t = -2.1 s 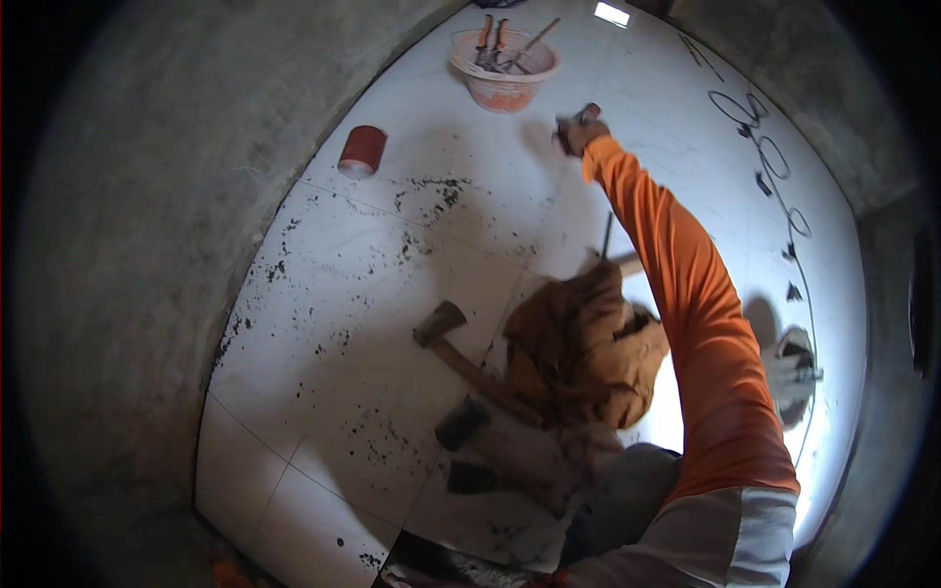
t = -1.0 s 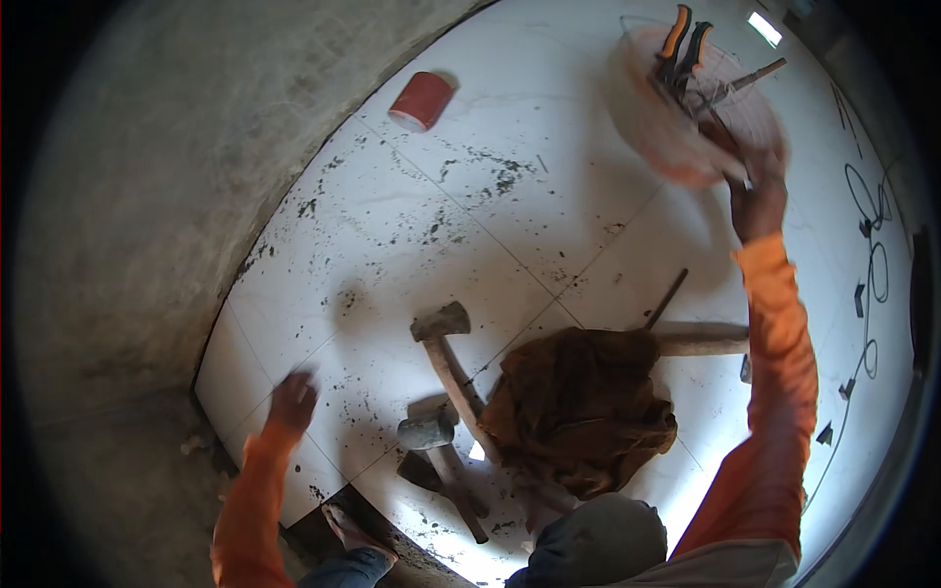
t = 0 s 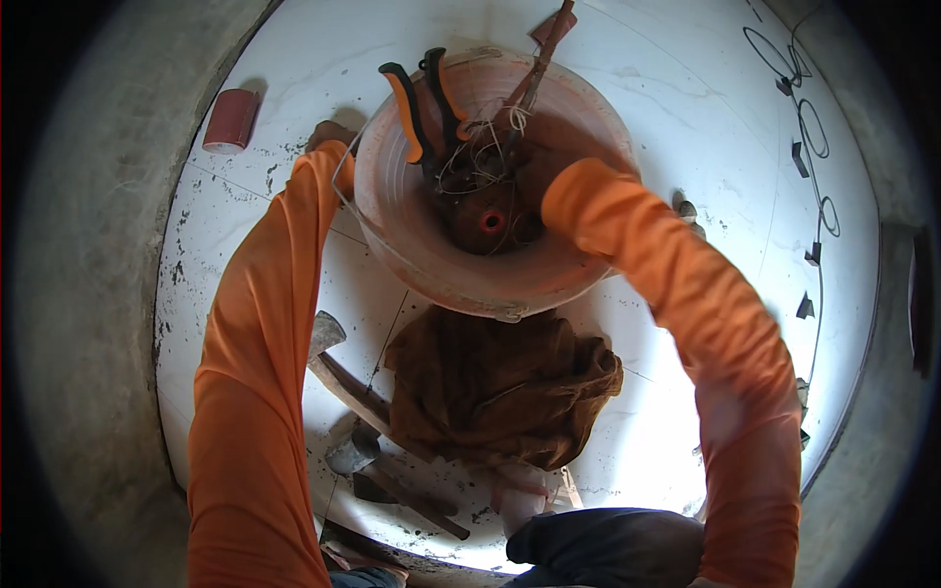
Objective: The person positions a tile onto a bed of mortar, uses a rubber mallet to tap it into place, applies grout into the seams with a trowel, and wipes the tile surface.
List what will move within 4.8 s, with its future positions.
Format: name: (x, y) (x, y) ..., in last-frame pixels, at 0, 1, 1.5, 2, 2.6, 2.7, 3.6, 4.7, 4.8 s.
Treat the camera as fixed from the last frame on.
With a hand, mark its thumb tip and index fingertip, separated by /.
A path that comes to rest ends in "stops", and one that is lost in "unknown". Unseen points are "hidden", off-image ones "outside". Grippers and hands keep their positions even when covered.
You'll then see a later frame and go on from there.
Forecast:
pink plastic bucket with tools: (493, 184) (486, 179) (524, 152) (347, 313) stops
pointed steel trowel with wooden handle: hidden hidden (207, 557) (206, 533) (213, 517) (213, 519) (213, 522) (202, 546) (219, 543)
left hand: (356, 119)/(344, 133) (384, 389)/(375, 362) (229, 569)/(226, 568) (206, 520)/(209, 521) (205, 508)/(206, 507) (203, 512)/(203, 509) (214, 513)/(216, 513) (196, 542)/(203, 539) (209, 542)/(213, 539)
right hand: (524, 177)/(516, 169) (493, 182)/(480, 153) (544, 40)/(515, 38) (177, 476)/(166, 461) (185, 502)/(183, 500) (187, 504)/(186, 503) (201, 496)/(200, 493) (191, 490)/(189, 485) (191, 505)/(188, 501)

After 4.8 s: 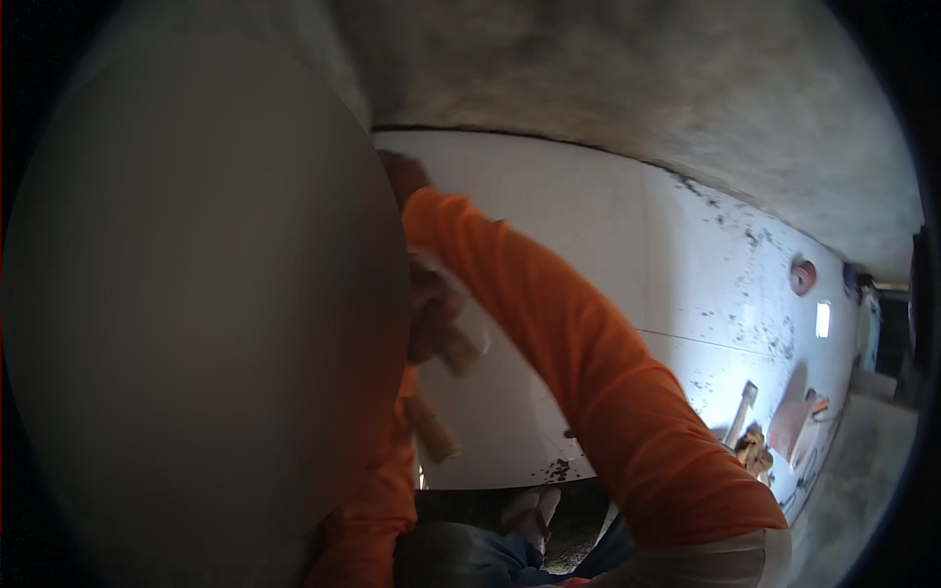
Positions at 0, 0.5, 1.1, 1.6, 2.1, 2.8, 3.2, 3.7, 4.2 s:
pointed steel trowel with wooden handle: (419, 316) (415, 288) (413, 285) (413, 285) (412, 284) (408, 286) (400, 265) (603, 461) (805, 447)
left hand: (457, 310)/(441, 306) (487, 302)/(479, 304) (484, 300)/(480, 300) (480, 300)/(470, 306) (478, 301)/(470, 305) (479, 304)/(467, 308) (443, 290)/(438, 288) (647, 535)/(659, 514) (561, 345)/(551, 313)
right hand: (366, 174)/(364, 162) (381, 163)/(383, 159) (387, 175)/(391, 171) (391, 184)/(389, 179) (402, 187)/(388, 173) (401, 200)/(389, 180) (394, 271)/(401, 291) (676, 513)/(698, 446) (775, 486)/(781, 479)

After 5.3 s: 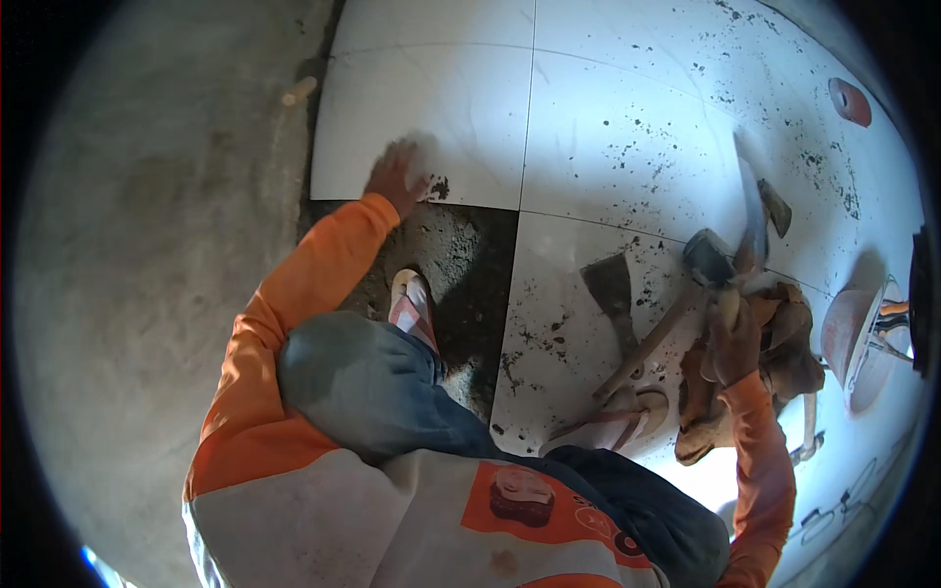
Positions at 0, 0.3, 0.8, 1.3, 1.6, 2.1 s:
pointed steel trowel with wooden handle: (747, 253) (751, 229) (667, 176) (700, 194) (703, 186) (701, 186)
left hand: (423, 178)/(413, 145) (480, 211)/(478, 166) (496, 132)/(484, 97) (506, 326)/(519, 319) (512, 138)/(497, 102) (496, 324)/(496, 333)
right hand: (710, 314)/(723, 301) (703, 300)/(716, 284) (625, 210)/(637, 214) (659, 211)/(683, 230) (669, 215)/(690, 235) (662, 220)/(695, 239)

